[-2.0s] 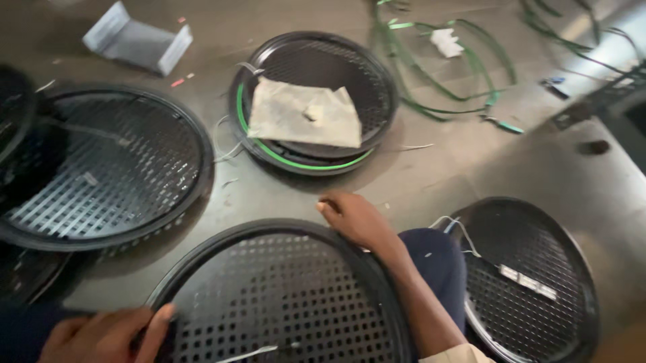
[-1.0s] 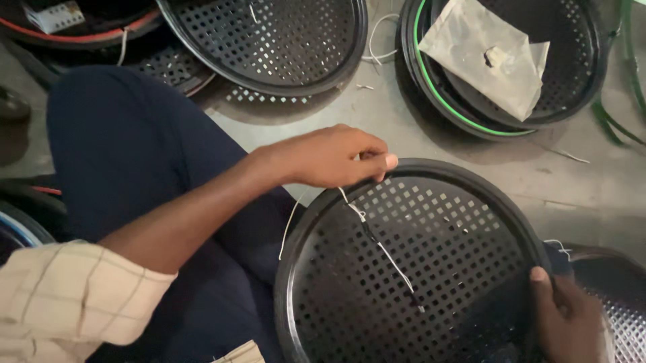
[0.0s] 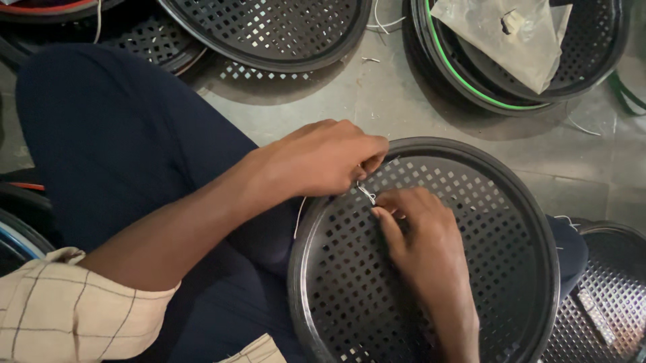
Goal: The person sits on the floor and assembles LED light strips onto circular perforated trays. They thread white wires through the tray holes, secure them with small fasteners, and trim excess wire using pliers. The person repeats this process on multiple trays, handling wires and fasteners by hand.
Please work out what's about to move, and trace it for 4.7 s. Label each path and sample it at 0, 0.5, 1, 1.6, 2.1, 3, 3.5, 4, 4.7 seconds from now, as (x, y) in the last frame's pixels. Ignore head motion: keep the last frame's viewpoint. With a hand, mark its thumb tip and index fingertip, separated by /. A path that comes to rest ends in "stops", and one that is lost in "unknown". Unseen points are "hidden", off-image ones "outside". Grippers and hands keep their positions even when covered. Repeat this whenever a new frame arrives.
round black perforated tray: (424, 267) (440, 268) (439, 237) (437, 251) (438, 264) (438, 269) (444, 266) (447, 267) (444, 261)
white wire with black sleeve: (371, 200) (400, 227) (405, 224) (403, 221) (401, 216) (403, 222) (405, 220) (412, 220) (410, 214)
thin black cable tie: hidden hidden hidden hidden hidden (434, 159) (492, 175) (471, 185) (469, 195)
left hand: (357, 174)/(367, 166) (391, 169)/(383, 146) (397, 162)/(382, 148) (398, 156)/(385, 143) (397, 145)/(390, 138) (412, 161)/(424, 143) (381, 220)/(400, 200) (398, 211)/(403, 204) (392, 203)/(401, 196)
right hand: (376, 213)/(382, 200) (505, 162)/(507, 153) (524, 25)/(524, 20) (577, 6)/outside (507, 155)/(505, 150) (443, 172)/(446, 160) (483, 179)/(482, 175) (459, 188)/(461, 184) (457, 202)/(449, 195)

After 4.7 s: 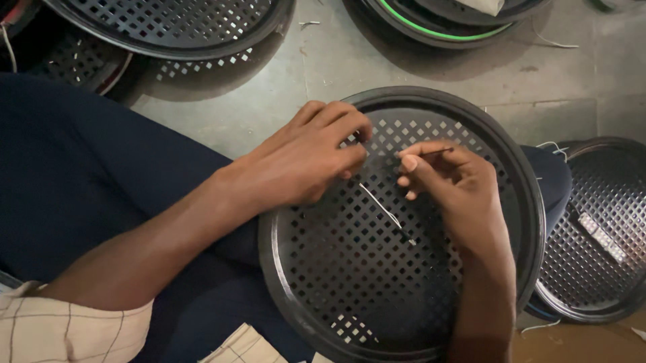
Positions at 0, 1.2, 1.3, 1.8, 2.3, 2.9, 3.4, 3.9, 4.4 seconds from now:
thin black cable tie: (422, 153) (369, 168) (368, 168) (364, 168) (373, 161) (377, 158) (368, 165) (354, 169) (346, 161)
left hand: (344, 178)/(352, 169) (347, 171)/(341, 95) (344, 174)/(332, 113) (344, 174)/(358, 134) (342, 177)/(358, 136) (340, 178)/(354, 141) (338, 176)/(352, 138) (322, 172)/(310, 126) (326, 183)/(317, 183)
right hand: (410, 163)/(404, 157) (379, 164)/(376, 157) (379, 165)/(376, 157) (374, 166)/(374, 160) (385, 158)/(379, 152) (389, 151)/(391, 143) (377, 161)/(379, 152) (364, 162)/(365, 154) (363, 163)/(359, 150)

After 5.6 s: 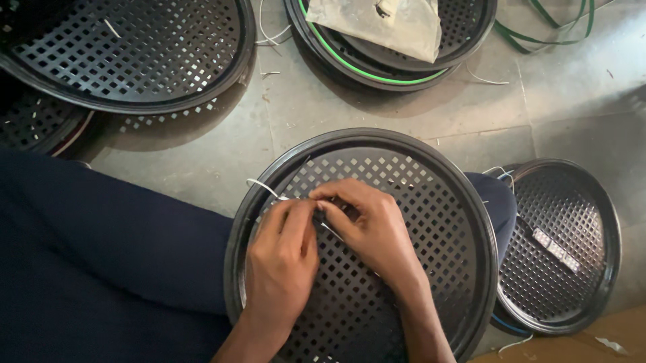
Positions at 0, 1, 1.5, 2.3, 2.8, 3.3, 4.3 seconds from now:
left hand: (307, 222)/(309, 200) (310, 216)/(309, 201) (311, 213)/(307, 205) (312, 212)/(298, 206) (309, 212)/(298, 205) (308, 213)/(292, 202) (311, 216)/(304, 208)
right hand: (323, 206)/(316, 191) (326, 205)/(320, 192) (328, 206)/(325, 194) (323, 208)/(317, 191) (323, 212)/(318, 195) (322, 221)/(310, 201) (324, 213)/(321, 198)

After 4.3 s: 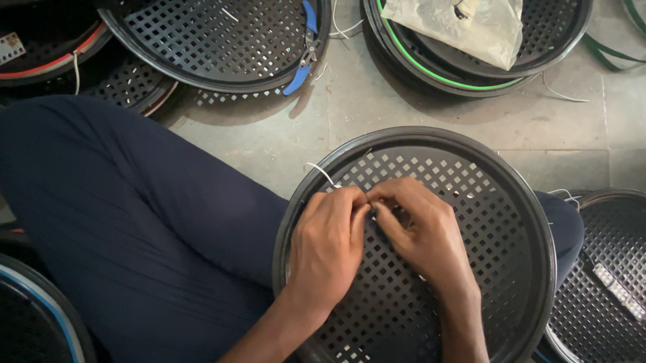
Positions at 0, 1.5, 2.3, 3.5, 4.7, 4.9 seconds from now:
round black perforated tray: (415, 260) (415, 260) (415, 260) (407, 253) (398, 250) (411, 245)
white wire with black sleeve: (373, 216) (371, 212) (376, 213) (369, 209) (356, 205) (357, 191)
thin black cable tie: (369, 203) (367, 197) (375, 195) (361, 190) (367, 194) (366, 198)
left hand: (366, 207)/(361, 198) (363, 207)/(359, 197) (368, 210)/(368, 197) (343, 198)/(354, 179) (345, 192)/(347, 177) (349, 187)/(353, 171)
right hand: (378, 207)/(376, 192) (379, 206)/(377, 194) (384, 202)/(398, 178) (374, 196)/(377, 184) (389, 197)/(391, 187) (375, 216)/(379, 207)

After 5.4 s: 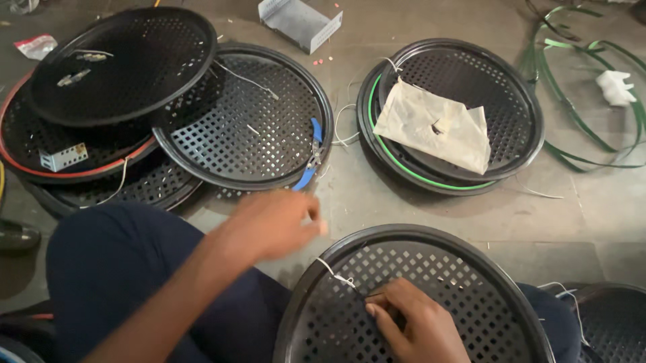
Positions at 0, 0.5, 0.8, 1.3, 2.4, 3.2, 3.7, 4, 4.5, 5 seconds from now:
round black perforated tray: (414, 313) (409, 335) (409, 335) (409, 335) (414, 348) (413, 341) (411, 347) stops
white wire with black sleeve: (356, 289) (367, 297) (367, 297) (367, 297) (368, 296) (372, 296) (370, 301) stops
blue-handled cutting pliers: (314, 156) (309, 141) (392, 196) (404, 299) (321, 312) (323, 316) (317, 308) (313, 307) (323, 315) (329, 316)
left hand: (317, 223)/(310, 213) (299, 154)/(294, 155) (347, 205)/(351, 200) (361, 271)/(363, 257) (324, 247)/(335, 239) (325, 266)/(335, 240) (332, 257)/(333, 241) (332, 257)/(332, 243) (341, 271)/(328, 247) (340, 263)/(335, 244)
right hand: (371, 307)/(373, 296) (399, 285)/(399, 274) (464, 262)/(470, 216) (397, 295)/(382, 276) (342, 295)/(310, 308) (340, 303)/(306, 320) (340, 296)/(299, 305) (335, 292)/(298, 301) (341, 288)/(314, 305) (344, 300)/(323, 321)

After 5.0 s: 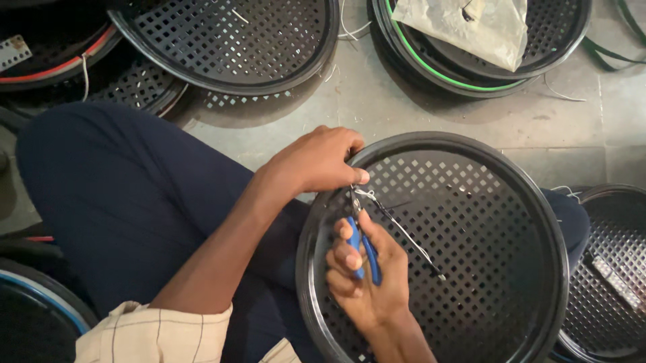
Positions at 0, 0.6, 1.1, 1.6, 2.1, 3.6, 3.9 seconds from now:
white wire with black sleeve: (392, 219) (389, 221) (390, 222) (389, 221) (368, 196) stops
blue-handled cutting pliers: (359, 230) (343, 247) (334, 233) (337, 236) (345, 234) (350, 223) (351, 223)
left hand: (360, 179)/(353, 160) (359, 179)/(353, 157) (353, 176)/(333, 167) (358, 174)/(350, 156) (365, 161)/(362, 160) (364, 173)/(355, 171) (376, 170)/(366, 165)
right hand: (367, 216)/(347, 236) (359, 226)/(314, 242) (352, 217)/(304, 226) (354, 217)/(306, 235) (361, 215)/(317, 236) (368, 201)/(325, 221) (364, 199)/(332, 221)

